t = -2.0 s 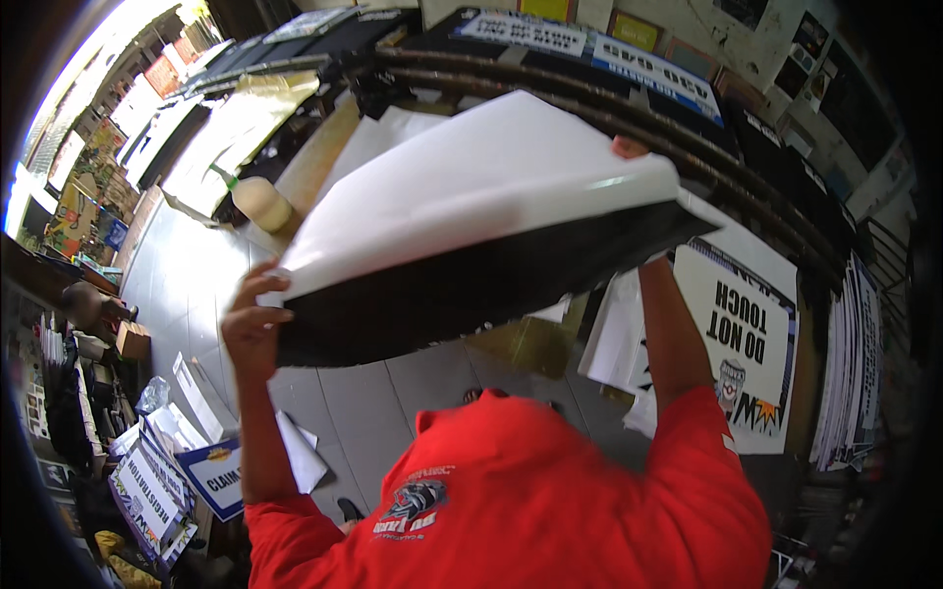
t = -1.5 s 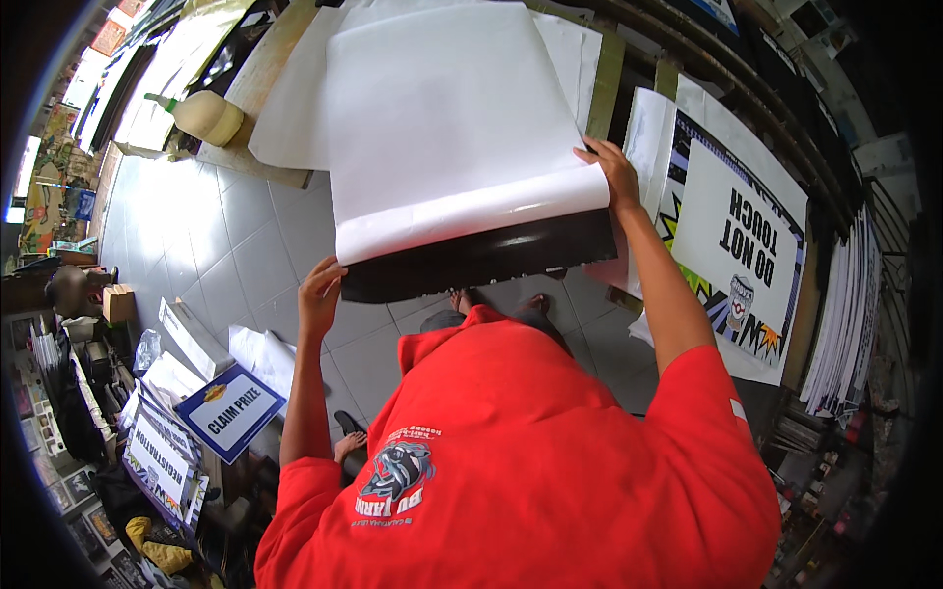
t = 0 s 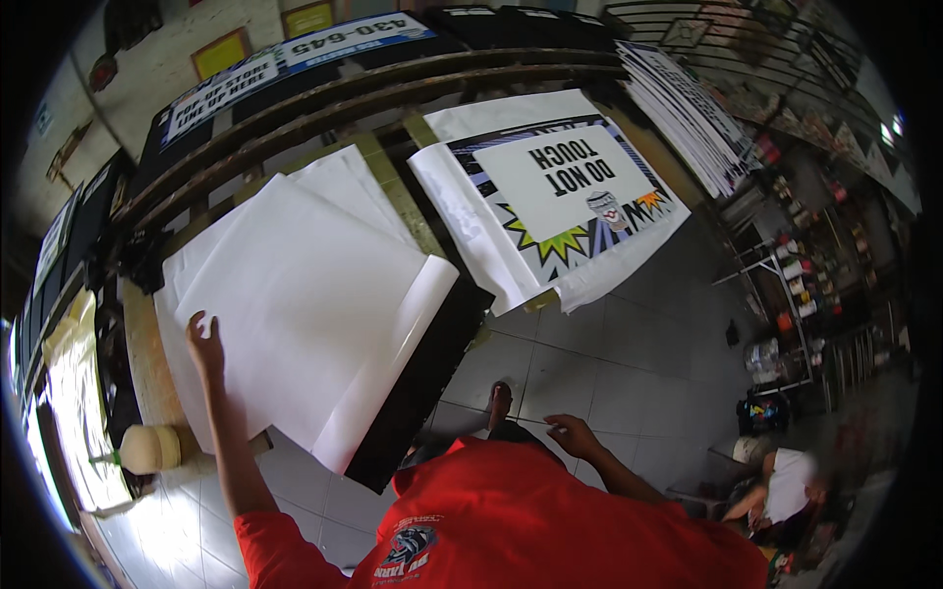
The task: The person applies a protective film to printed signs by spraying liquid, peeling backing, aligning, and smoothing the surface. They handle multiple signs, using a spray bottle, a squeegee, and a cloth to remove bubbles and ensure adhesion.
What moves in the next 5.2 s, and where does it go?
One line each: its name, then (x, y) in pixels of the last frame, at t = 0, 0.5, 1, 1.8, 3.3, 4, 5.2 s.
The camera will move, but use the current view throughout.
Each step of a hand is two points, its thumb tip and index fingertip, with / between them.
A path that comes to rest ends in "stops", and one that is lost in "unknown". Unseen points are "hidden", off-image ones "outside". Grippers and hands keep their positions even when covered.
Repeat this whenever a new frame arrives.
black wiping cloth: (597, 91) (597, 91) (597, 91) (582, 99) (530, 188) (526, 95) (529, 263)
left hand: (210, 320)/(200, 313) (488, 295)/(482, 256) (622, 233)/(606, 203) (624, 231)/(608, 205) (625, 236)/(602, 214) (624, 238)/(602, 211) (621, 230)/(601, 209)
right hand: (548, 431)/(545, 419) (670, 321)/(672, 314) (653, 172)/(656, 162) (581, 103)/(590, 93) (470, 193)/(448, 187) (531, 8)/(524, 5) (544, 267)/(521, 256)

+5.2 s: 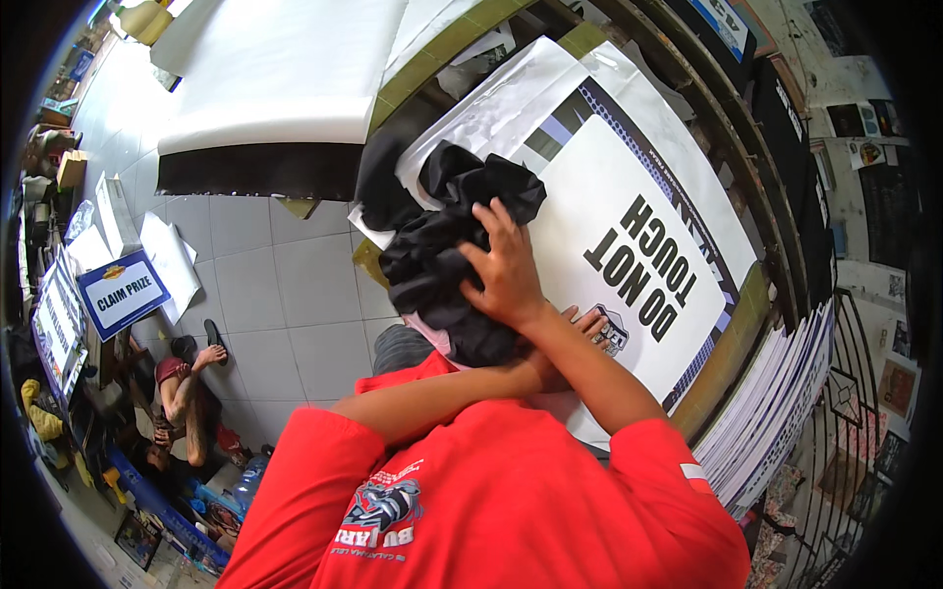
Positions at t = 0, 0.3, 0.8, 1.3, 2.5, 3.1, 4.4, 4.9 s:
black wiping cloth: (446, 243) (555, 117) (565, 106) (775, 186) (772, 275) stops
spray bottle with green nozzle: (141, 22) (141, 22) (141, 22) (141, 22) (141, 22) (132, 16) (497, 475) (515, 447)
left hand: (585, 375)/(605, 338) (577, 383)/(603, 341) (571, 381)/(600, 341) (559, 383)/(592, 341) (138, 14)/(131, 16) unknown
right hand: (469, 273)/(465, 232) (582, 119)/(597, 99) (584, 134)/(588, 114) (800, 204)/(801, 214) (497, 335)/(520, 314) (337, 374)/(351, 362) (539, 489)/(559, 481) (576, 444)/(578, 441)

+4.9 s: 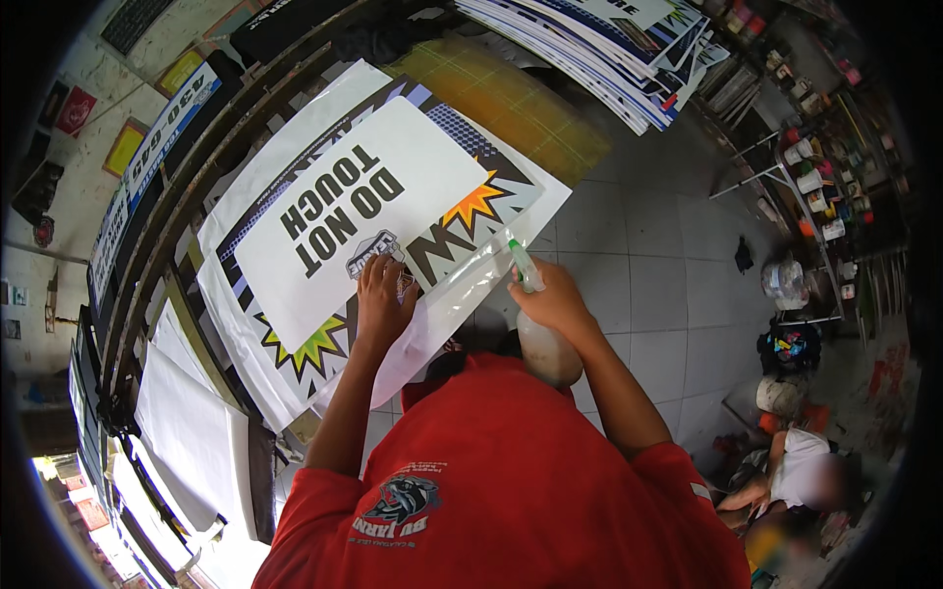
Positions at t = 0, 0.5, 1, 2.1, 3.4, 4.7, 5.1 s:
spray bottle with green nozzle: (545, 333) (567, 304) (566, 261) (518, 152) (515, 171) (531, 379) (337, 486)
left hand: (413, 288)/(401, 267) (410, 291)/(398, 270) (412, 290)/(398, 270) (420, 293)/(405, 275) (418, 290)/(403, 272) (504, 411)/(457, 346) (365, 498)/(324, 476)
right hand: (512, 284)/(519, 276) (529, 245)/(536, 246) (518, 198)/(526, 200) (448, 103)/(467, 108) (447, 129)/(465, 119) (500, 391)/(492, 344) (312, 558)/(271, 510)

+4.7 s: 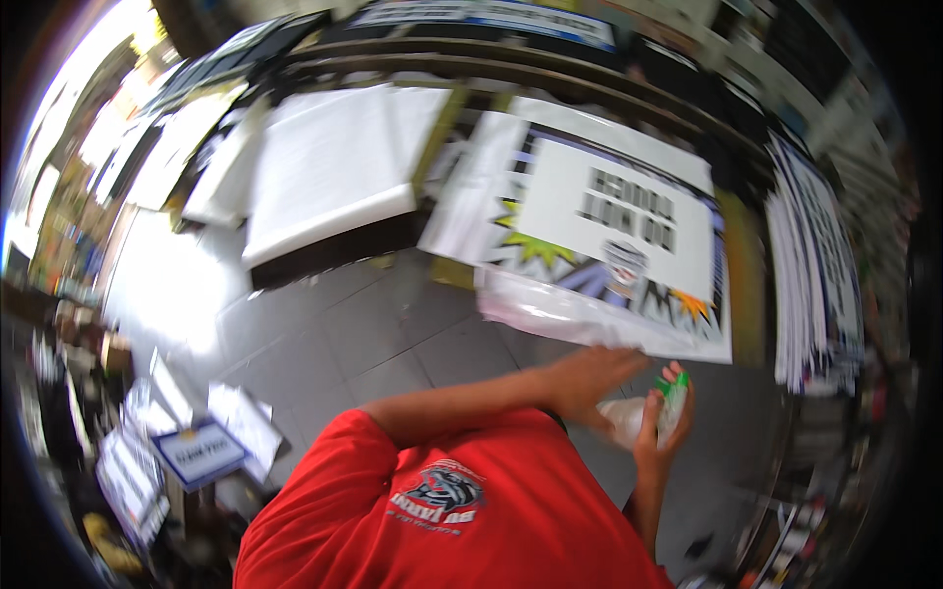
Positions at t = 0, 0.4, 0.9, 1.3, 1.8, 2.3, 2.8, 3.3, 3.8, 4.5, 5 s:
flexible DO NOT TOUCH printed sheet with white backing: (332, 177) (332, 177) (332, 177) (332, 177) (332, 177) (320, 195) (309, 166) (286, 100) (319, 124) (558, 180) (585, 243)
spray bottle with green nozzle: (642, 417) (488, 327) (173, 191) (182, 189) (192, 196) (188, 194) (188, 194) (188, 194) (188, 194) hidden hidden
left hand: (611, 418)/(640, 351) (490, 360)/(490, 310) (154, 178)/(156, 172) (173, 172)/(170, 180) (183, 180)/(171, 187) (247, 298)/(243, 272) (214, 221)/(210, 215) (127, 61)/(133, 57) (142, 6)/outside (658, 41)/(663, 40) (676, 162)/(675, 165)
right hand: (649, 396)/(672, 367) (416, 340)/(439, 271) (364, 287)/(377, 236) (430, 275)/(433, 252) (436, 258)/(431, 246) (406, 205)/(398, 196) (340, 88)/(330, 79) (304, 96)/(361, 45) (464, 250)/(473, 234) (663, 317)/(670, 311) (671, 336)/(671, 338)

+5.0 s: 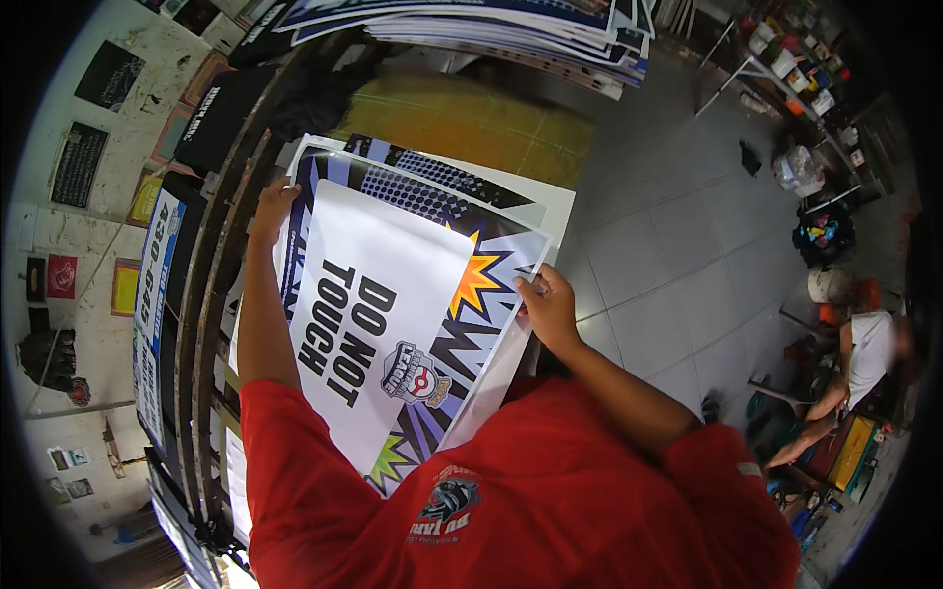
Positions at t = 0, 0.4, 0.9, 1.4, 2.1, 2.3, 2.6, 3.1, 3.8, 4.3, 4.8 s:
left hand: (298, 189)/(302, 187) (309, 189)/(307, 197) (317, 187)/(307, 198) (320, 188)/(310, 193) unknown
right hand: (516, 282)/(519, 276) (524, 272)/(527, 278) (532, 263)/(537, 276) (529, 248)/(547, 214) (517, 245)/(534, 209) (516, 247)/(532, 210) (517, 252)/(532, 213) (519, 254)/(532, 212) (519, 252)/(530, 215) (453, 166)/(454, 173) (441, 172)/(446, 181)

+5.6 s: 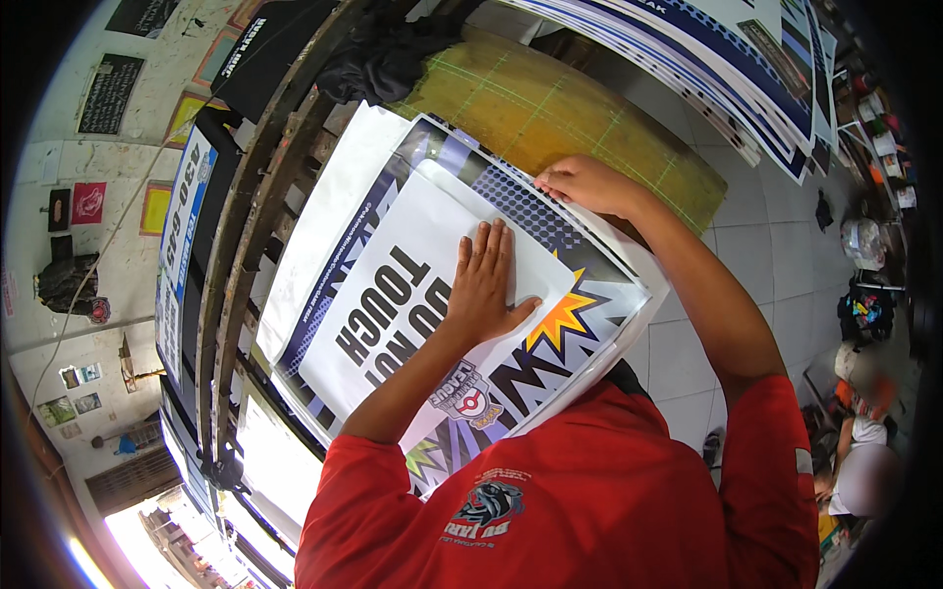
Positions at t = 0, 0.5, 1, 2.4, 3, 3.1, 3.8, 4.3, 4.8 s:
right hand: (541, 181)/(542, 191) (535, 179)/(541, 191) (532, 180)/(535, 188) (537, 207)/(539, 186) (534, 209)/(536, 187) (536, 208)/(537, 187) (537, 207)/(536, 186) (535, 206)/(534, 186) (525, 209)/(539, 188)

